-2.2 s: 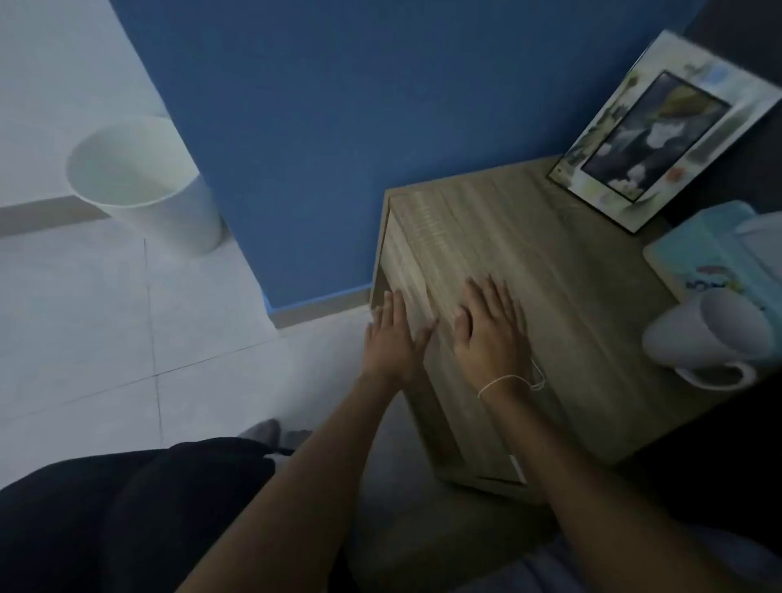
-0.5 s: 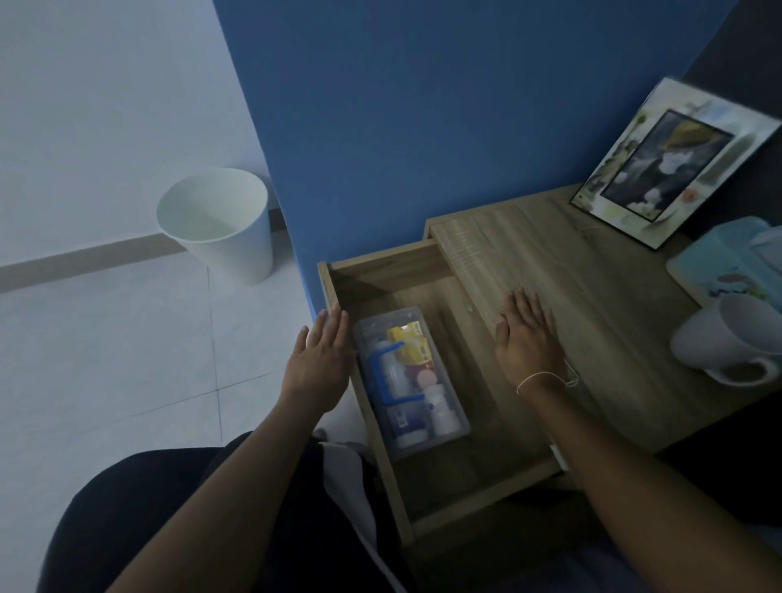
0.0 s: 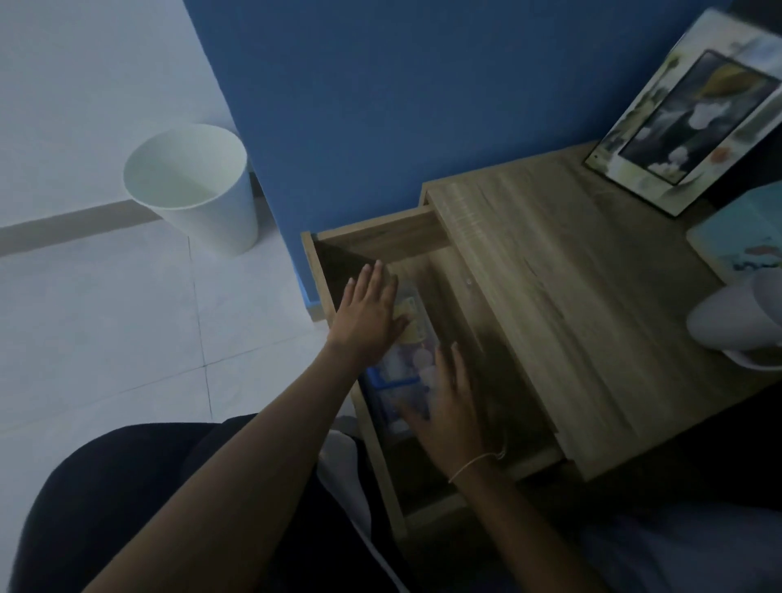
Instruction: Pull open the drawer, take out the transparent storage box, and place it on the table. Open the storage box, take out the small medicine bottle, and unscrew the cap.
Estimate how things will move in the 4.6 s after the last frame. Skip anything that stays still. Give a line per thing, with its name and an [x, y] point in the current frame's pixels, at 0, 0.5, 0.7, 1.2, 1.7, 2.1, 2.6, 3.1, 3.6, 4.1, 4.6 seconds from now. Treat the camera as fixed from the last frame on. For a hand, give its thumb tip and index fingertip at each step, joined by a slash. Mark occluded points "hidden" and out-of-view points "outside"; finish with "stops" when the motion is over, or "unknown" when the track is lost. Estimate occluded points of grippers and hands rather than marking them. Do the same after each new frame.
transparent storage box with blue handle: [401, 364] [403, 355] [408, 353] [449, 291] [534, 275] [551, 255] [558, 230] [569, 192] [568, 188] [560, 186] [557, 192]
left hand: [409, 312]/[395, 268] [423, 315]/[398, 285] [428, 309]/[402, 285] [475, 218]/[412, 187] [525, 203]/[469, 187] [522, 217]/[501, 175] [528, 229]/[525, 190] [545, 185]/[540, 147] [533, 184]/[505, 151] [534, 196]/[520, 214] [530, 203]/[520, 211]
right hand: [395, 396]/[429, 351] [386, 396]/[433, 338] [394, 388]/[430, 347] [461, 339]/[497, 267] [566, 276]/[585, 238] [592, 271]/[627, 236] [548, 277]/[592, 237] [568, 225]/[607, 187] [567, 226]/[605, 183] [555, 240]/[592, 172] [556, 251]/[589, 176]

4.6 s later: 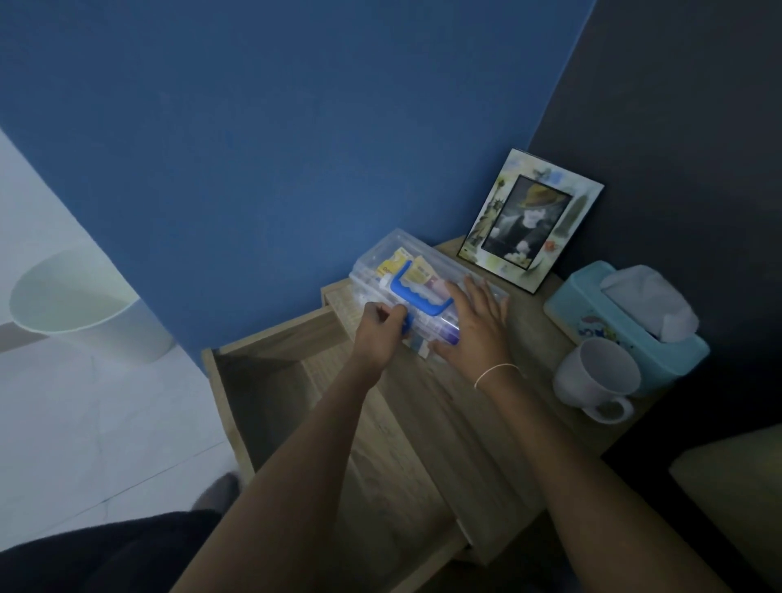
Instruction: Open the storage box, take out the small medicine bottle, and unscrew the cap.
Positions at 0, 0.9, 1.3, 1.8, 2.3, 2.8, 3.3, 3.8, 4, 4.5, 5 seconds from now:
transparent storage box with blue handle: [425, 293] [427, 299] [446, 291] [440, 298] stops
small clear medicine bottle: hidden hidden hidden hidden hidden hidden hidden hidden [432, 321] [460, 431] [478, 440]
pink bottle cap: [441, 290] [441, 290] [441, 290] [441, 290] [441, 290] [441, 290] [444, 278] [447, 266] [444, 311] [467, 421] [482, 426]
left hand: [403, 307]/[398, 312] [372, 300]/[347, 263] [395, 278]/[382, 241] [417, 310]/[382, 258] [404, 311]/[393, 284] [433, 289]/[443, 276] [442, 296]/[442, 280] [455, 273]/[442, 253] [453, 321]/[451, 306] [476, 437]/[479, 404] [505, 443]/[486, 402]
right hand: [434, 342]/[446, 280] [437, 343]/[486, 294] [521, 271]/[545, 250] [486, 273]/[537, 261] [491, 315]/[524, 292] [449, 399]/[467, 376] [449, 397]/[466, 374] [450, 398]/[467, 376] [453, 403]/[465, 380] [477, 415]/[448, 421] [491, 442]/[465, 424]

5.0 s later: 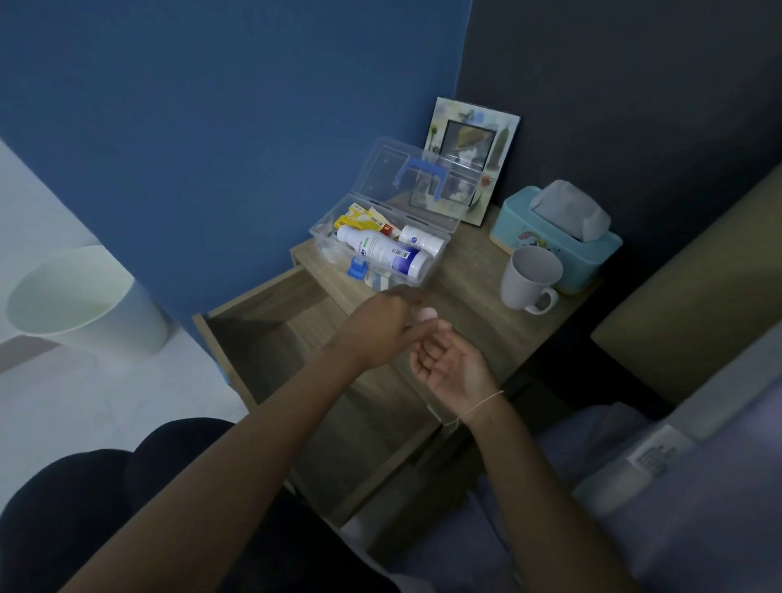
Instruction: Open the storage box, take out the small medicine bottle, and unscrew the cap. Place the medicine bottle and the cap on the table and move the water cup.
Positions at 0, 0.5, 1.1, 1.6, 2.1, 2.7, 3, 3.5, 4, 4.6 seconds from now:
small clear medicine bottle: [426, 329] [442, 325] [446, 345] [452, 375] stops
pink bottle cap: [426, 315] [441, 313] [411, 302] [425, 358] stops
white mug: [530, 279] [530, 279] [530, 279] [530, 279] [530, 279] [530, 279] [530, 273] [534, 276] [493, 300] [477, 315]
left hand: [442, 321]/[429, 299] [455, 316]/[433, 312] [425, 307]/[415, 293] [430, 359]/[424, 348] [426, 361]/[424, 347] [407, 353]/[415, 321] [405, 327]/[399, 302] [407, 325]/[399, 303] [406, 327]/[397, 306] [402, 335]/[392, 306]
right hand: [433, 324]/[415, 320] [452, 324]/[433, 317] [434, 353]/[439, 334] [438, 384]/[452, 369] [438, 381]/[452, 366] [455, 343]/[488, 327] [508, 280]/[547, 263] [513, 281]/[545, 281] [475, 312]/[500, 304] [458, 336]/[494, 320]

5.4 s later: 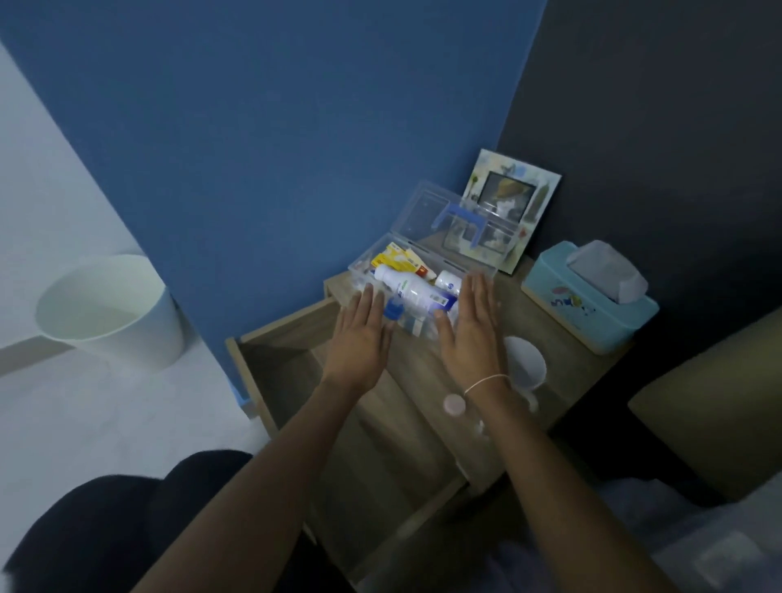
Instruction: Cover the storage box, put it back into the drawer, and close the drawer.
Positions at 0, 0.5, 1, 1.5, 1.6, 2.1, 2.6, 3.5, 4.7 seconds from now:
left hand: [388, 322]/[377, 290] [390, 273]/[351, 249] [392, 274]/[355, 251] [385, 271]/[349, 255] [374, 264]/[344, 247] [397, 278]/[377, 245] [394, 282]/[377, 246] [401, 291]/[385, 261] [401, 308]/[378, 265]
right hand: [440, 308]/[470, 272] [469, 251]/[508, 228] [487, 242]/[525, 245] [463, 249]/[482, 245] [447, 275]/[467, 256] [437, 325]/[444, 280] [428, 307]/[453, 256] [427, 300]/[444, 266] [428, 320]/[441, 270]

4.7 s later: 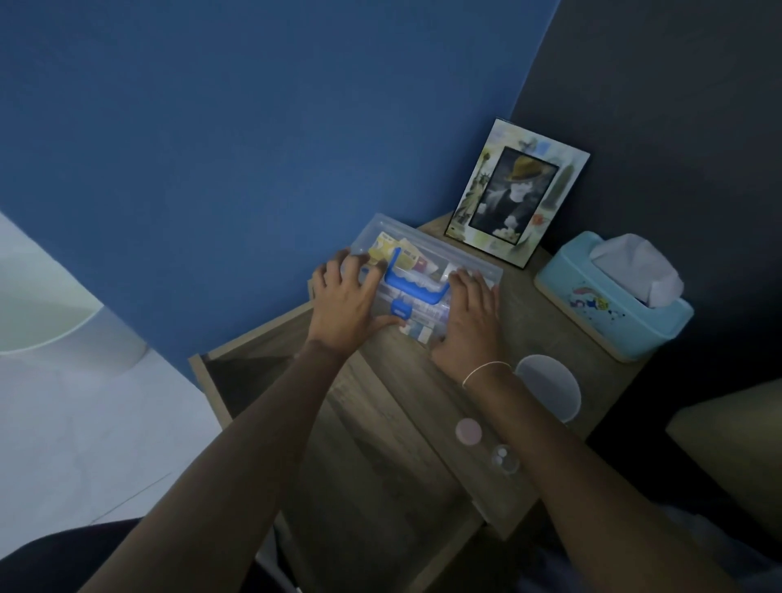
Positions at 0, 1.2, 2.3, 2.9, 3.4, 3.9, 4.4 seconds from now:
wooden drawer: [342, 452] [342, 452] [342, 452] [342, 452] [342, 452] [361, 456] [380, 439]
transparent storage box with blue handle: [418, 281] [346, 354] [330, 439] [325, 435] stops
left hand: [403, 319]/[375, 265] [290, 308]/[266, 283] [322, 403]/[293, 367] [324, 416]/[313, 373] [282, 389]/[249, 353] [263, 381]/[203, 367] [303, 380]/[261, 354]
right hand: [436, 333]/[452, 272] [380, 369]/[441, 326] [331, 481]/[397, 442] [340, 466]/[371, 426] [348, 376]/[366, 337] [375, 341]/[379, 311] [377, 340]/[380, 309]

